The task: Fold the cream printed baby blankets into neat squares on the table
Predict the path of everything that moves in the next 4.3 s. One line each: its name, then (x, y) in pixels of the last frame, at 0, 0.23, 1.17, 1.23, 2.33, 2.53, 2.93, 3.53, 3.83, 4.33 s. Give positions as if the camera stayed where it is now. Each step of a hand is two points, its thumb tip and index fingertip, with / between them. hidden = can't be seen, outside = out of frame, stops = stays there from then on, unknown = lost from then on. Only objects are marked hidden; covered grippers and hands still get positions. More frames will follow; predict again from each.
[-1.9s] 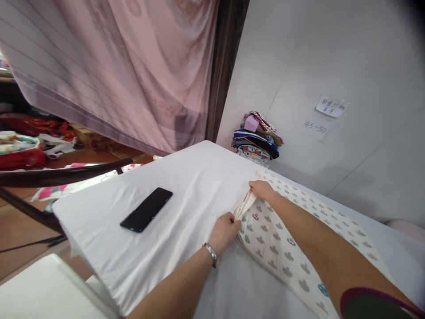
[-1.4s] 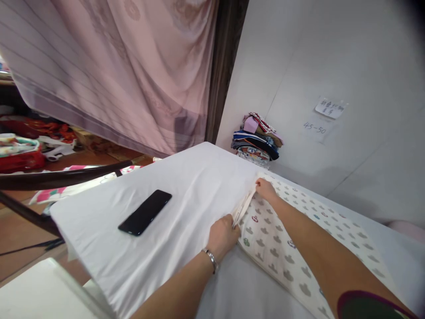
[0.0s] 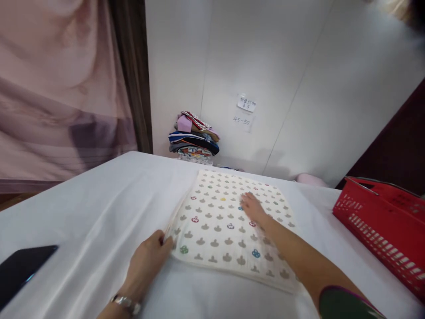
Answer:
cream printed baby blanket: (236, 216) (236, 214) (233, 209) stops
left hand: (169, 238)/(163, 249) (167, 239)/(161, 250) (168, 247)/(169, 249) (169, 247)/(170, 249) (169, 248)/(169, 249) (169, 248)/(169, 249) (169, 247)/(168, 249) (167, 246)/(167, 249) (167, 246)/(166, 250) (166, 245)/(171, 236)
right hand: (244, 203)/(242, 197) (240, 197)/(238, 193) (204, 180)/(207, 183) (199, 181)/(203, 186) (200, 192)/(195, 189) (200, 192)/(198, 190) (199, 188)/(199, 188) (195, 185)/(195, 186) (196, 187)/(198, 181) (201, 191)/(202, 190)

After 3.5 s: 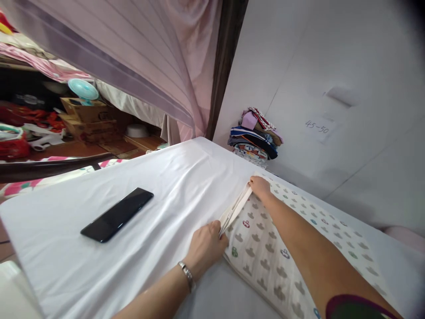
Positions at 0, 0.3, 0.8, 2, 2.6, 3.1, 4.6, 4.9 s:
left hand: (221, 235)/(219, 237) (220, 234)/(218, 237) (220, 233)/(225, 226) (217, 232)/(218, 234) (217, 235)/(220, 227) stops
right hand: (250, 184)/(249, 185) (249, 186)/(252, 181) (255, 193)/(256, 192) (281, 207)/(279, 208) (254, 187)/(253, 181) (255, 184)/(251, 181) (249, 185)/(246, 186) (250, 185)/(248, 180)

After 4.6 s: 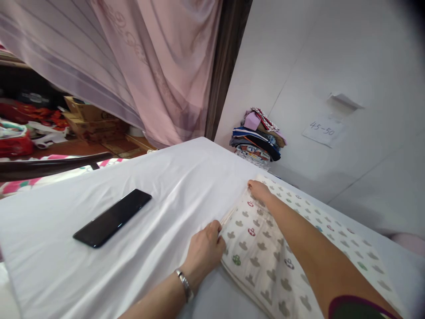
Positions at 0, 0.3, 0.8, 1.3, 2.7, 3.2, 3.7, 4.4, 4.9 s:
cream printed baby blanket: (297, 239) (297, 240) (300, 248) (312, 259) (322, 273) (320, 273) (318, 277) (329, 279) (340, 285)
left hand: (218, 239)/(220, 236) (218, 239)/(220, 236) (218, 237)/(219, 232) (220, 234)/(220, 228) (224, 237)/(223, 230) (225, 235)/(223, 226) (214, 243)/(216, 230) outside outside
right hand: (251, 188)/(248, 188) (252, 188)/(250, 182) (302, 220)/(303, 214) (365, 289)/(362, 275) unknown

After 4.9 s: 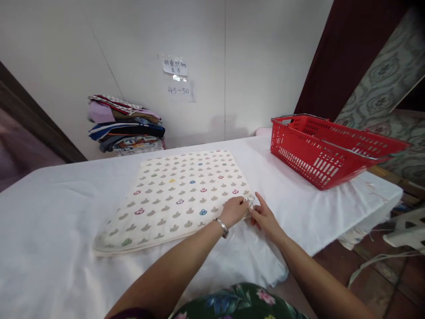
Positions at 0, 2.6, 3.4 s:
cream printed baby blanket: (189, 188) (184, 192) (183, 202)
left hand: (247, 203)/(243, 211) (101, 242)/(98, 249) (91, 259)/(79, 253)
right hand: (251, 208)/(257, 193) (260, 212)/(258, 211) (257, 224)/(257, 224)

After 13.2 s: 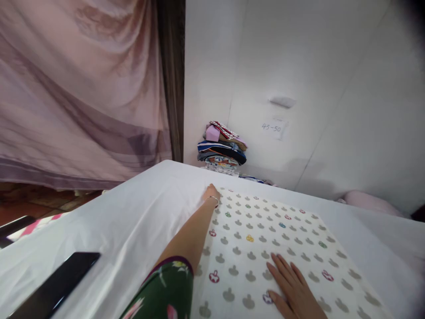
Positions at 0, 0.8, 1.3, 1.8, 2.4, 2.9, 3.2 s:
left hand: (216, 191)/(213, 187) (231, 202)/(223, 193) (251, 205)/(245, 195) (235, 206)/(230, 196) (220, 262)/(222, 236) (183, 305)/(191, 269) outside
right hand: (273, 292)/(266, 264) (291, 209)/(295, 202) (262, 206)/(262, 196) (282, 216)/(282, 207) (341, 283)/(336, 265) outside outside

